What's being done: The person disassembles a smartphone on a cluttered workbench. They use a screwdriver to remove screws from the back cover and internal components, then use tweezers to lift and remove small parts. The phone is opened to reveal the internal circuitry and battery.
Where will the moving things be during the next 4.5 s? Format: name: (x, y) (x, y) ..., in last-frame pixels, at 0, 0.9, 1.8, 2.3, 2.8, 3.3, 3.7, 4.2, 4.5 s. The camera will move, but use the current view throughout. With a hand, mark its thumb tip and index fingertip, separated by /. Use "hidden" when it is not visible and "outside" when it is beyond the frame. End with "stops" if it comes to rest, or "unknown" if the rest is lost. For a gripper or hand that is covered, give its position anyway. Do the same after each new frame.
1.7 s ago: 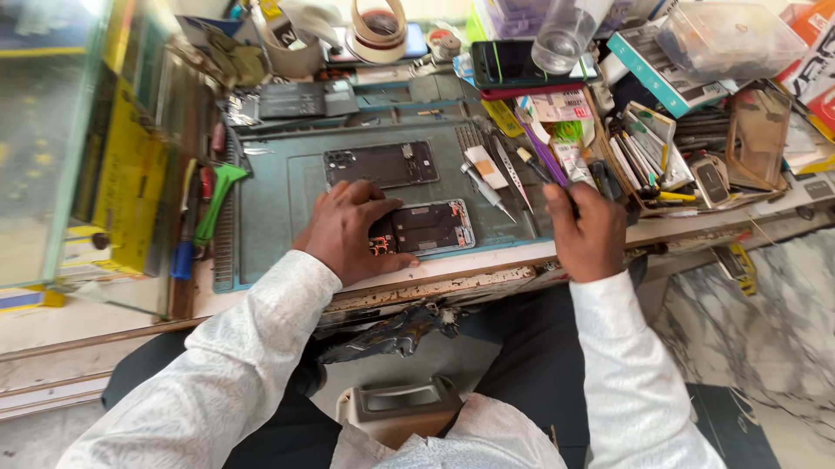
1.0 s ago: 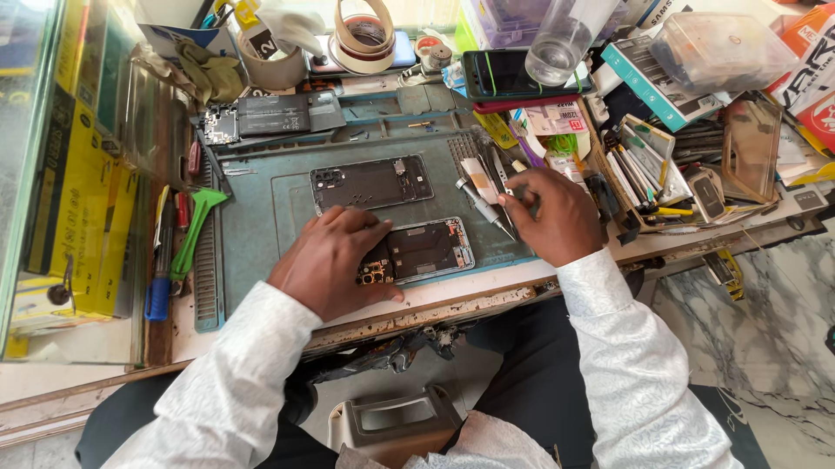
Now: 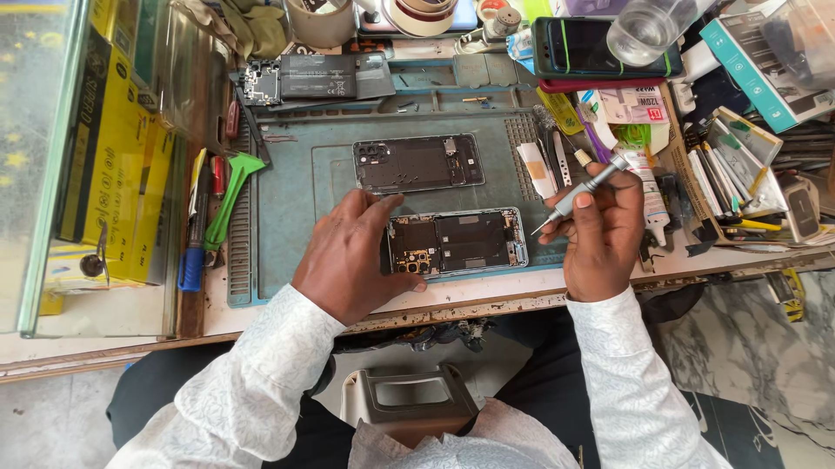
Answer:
silver-grey precision screwdriver: (579, 194) (574, 191) (474, 251) (468, 250) (467, 245) (471, 255) (464, 255) stops
left hand: (416, 289)/(396, 197) (413, 289)/(402, 209) (388, 295)/(379, 221) stops
right hand: (581, 193)/(592, 169) (563, 198)/(590, 169) (462, 266)/(484, 215) (453, 269)/(471, 219) (462, 256)/(472, 208) (448, 269)/(469, 230) (446, 275)/(463, 225) (477, 260)/(458, 222) (467, 259)/(456, 223)

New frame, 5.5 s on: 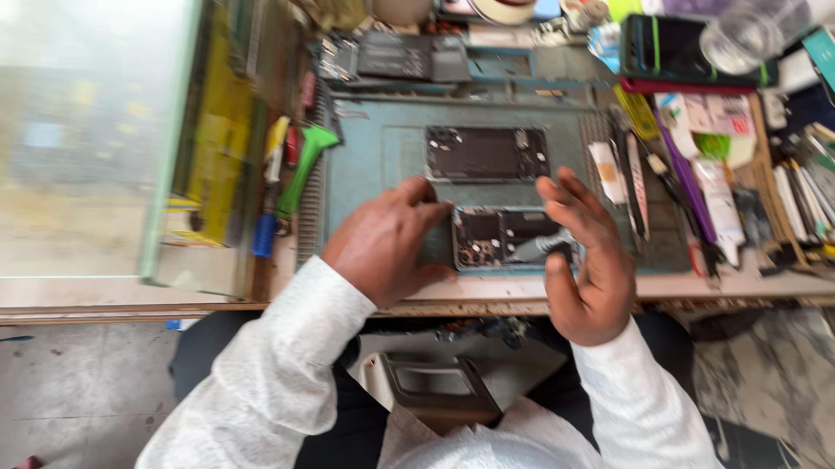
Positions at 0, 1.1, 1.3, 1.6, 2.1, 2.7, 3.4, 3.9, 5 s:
silver-grey precision screwdriver: (539, 246) (533, 242) (543, 241) (532, 240) (536, 242) (540, 242) (550, 228) (581, 191) (540, 195)
left hand: (449, 280)/(447, 206) (459, 278)/(448, 205) (464, 279)/(451, 205) (457, 276)/(444, 199) (460, 276)/(448, 198) (458, 277)/(446, 200) (469, 263)/(461, 202) (485, 207)/(475, 201) (455, 167)/(462, 161)
right hand: (557, 248)/(551, 205) (552, 250)/(555, 198) (555, 249)/(558, 194) (545, 247)/(545, 196) (551, 252)/(547, 201) (519, 252)/(544, 210) (539, 243)/(581, 172) (563, 204)/(632, 139) (520, 206)/(552, 149)

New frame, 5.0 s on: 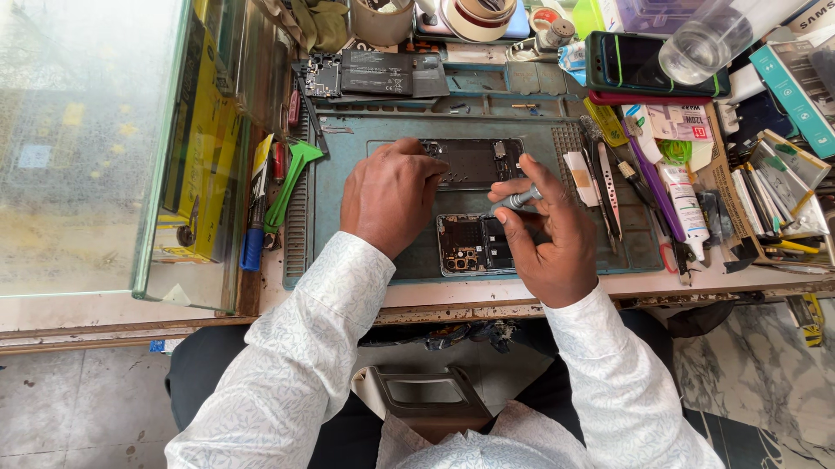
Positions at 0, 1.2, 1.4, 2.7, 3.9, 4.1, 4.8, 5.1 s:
silver-grey precision screwdriver: (517, 199) (507, 195) (500, 193) (506, 191) (505, 190) (505, 186) (517, 191) (517, 185)
left hand: (435, 176)/(441, 170) (433, 182)/(443, 168) (430, 179)/(440, 168) (453, 209)/(456, 196) (452, 211)/(455, 199) (453, 215)/(456, 202) (459, 161)/(330, 46) (457, 188)/(450, 126)
right hand: (499, 211)/(526, 155) (485, 207)/(493, 155) (483, 207)/(503, 144) (515, 195)/(505, 148) (513, 194)/(497, 144) (507, 200)/(493, 148) (494, 204)/(501, 144) (515, 207)/(496, 148)

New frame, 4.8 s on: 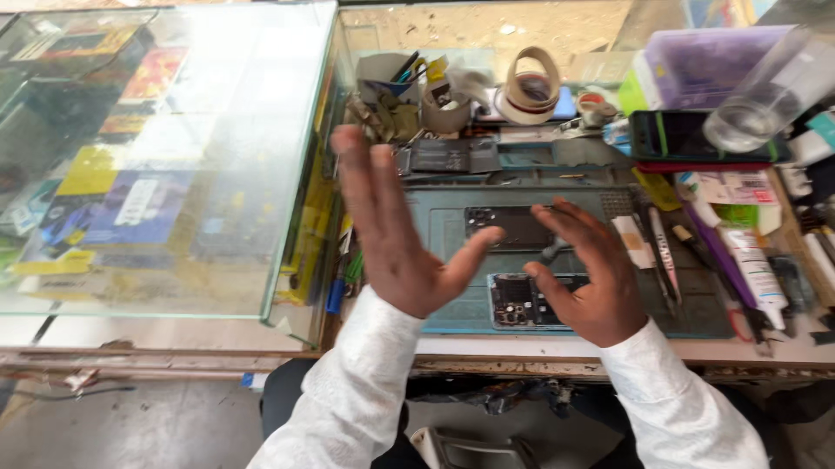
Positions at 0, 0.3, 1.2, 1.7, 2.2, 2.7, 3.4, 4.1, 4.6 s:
silver-grey precision screwdriver: (552, 250) (552, 245) (552, 251) (547, 251) (547, 247) (541, 251) (550, 244) (575, 231) (553, 240)
left hand: (494, 225)/(393, 154) (496, 247)/(489, 195) (491, 274)/(349, 173) (524, 282)/(515, 210) (494, 259)/(497, 232) (492, 253)/(495, 239) (492, 255)/(493, 241) (487, 236)/(486, 230) (473, 240)/(472, 235)
right hand: (532, 262)/(535, 210) (552, 264)/(531, 213) (543, 264)/(538, 219) (558, 263)/(536, 219) (561, 259)/(539, 211) (564, 261)/(529, 221) (544, 257)/(555, 194) (560, 239)/(595, 188) (538, 248)/(567, 194)

